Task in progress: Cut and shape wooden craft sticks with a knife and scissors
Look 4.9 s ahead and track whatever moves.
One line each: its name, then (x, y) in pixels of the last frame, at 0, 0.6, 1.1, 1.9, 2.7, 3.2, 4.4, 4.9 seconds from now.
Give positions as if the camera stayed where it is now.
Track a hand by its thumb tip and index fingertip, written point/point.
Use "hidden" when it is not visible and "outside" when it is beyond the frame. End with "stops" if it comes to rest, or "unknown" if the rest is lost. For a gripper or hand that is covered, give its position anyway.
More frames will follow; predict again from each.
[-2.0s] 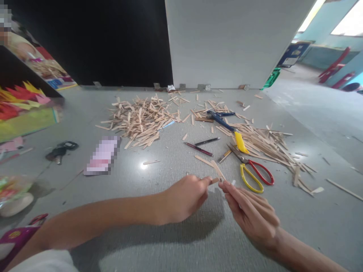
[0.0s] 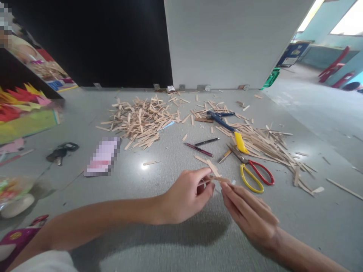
flat wooden craft stick with a hole: (211, 179) (214, 177) (214, 181) (218, 183) (213, 167) (216, 170) (224, 172) (217, 187)
flat wooden craft stick: (216, 171) (223, 177) (225, 169) (227, 178) (235, 160) (233, 169) (247, 164) (236, 170)
thin wooden skewer: hidden (232, 185) (235, 178) (237, 186) (225, 169) (226, 175) (223, 166) (215, 181)
left hand: (214, 185)/(213, 192) (223, 181)/(220, 160) (226, 195)/(219, 162) (225, 193)/(223, 174) (216, 178)/(212, 168) (218, 180)/(217, 170) (208, 166)/(199, 157) (224, 187)/(218, 188)
right hand: (228, 192)/(225, 183) (227, 183)/(230, 185) (231, 179)/(233, 180) (226, 181)/(228, 182) (238, 168)/(231, 167) (232, 179)/(226, 180) (241, 170)/(234, 169) (232, 175)/(224, 177)

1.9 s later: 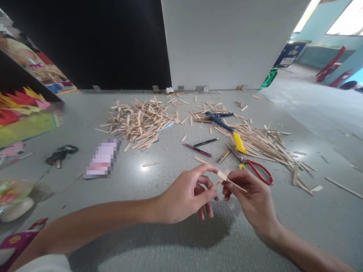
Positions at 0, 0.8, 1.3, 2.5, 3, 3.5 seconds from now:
flat wooden craft stick with a hole: (217, 184) (212, 167) (215, 170) (222, 172) (216, 187) (213, 185)
flat wooden craft stick: (225, 178) (233, 161) (232, 169) (246, 164) (234, 170) (234, 171)
thin wooden skewer: (236, 186) (223, 169) (225, 176) (221, 167) (213, 181) (213, 178)
left hand: (224, 193)/(222, 175) (214, 178)/(211, 168) (217, 181)/(216, 170) (207, 166)/(198, 158) (223, 187)/(217, 189) (220, 187)/(212, 184)
right hand: (224, 181)/(227, 182) (236, 168)/(229, 167) (231, 179)/(225, 180) (239, 170)/(233, 169) (230, 175)/(222, 177) (230, 178)/(222, 176)

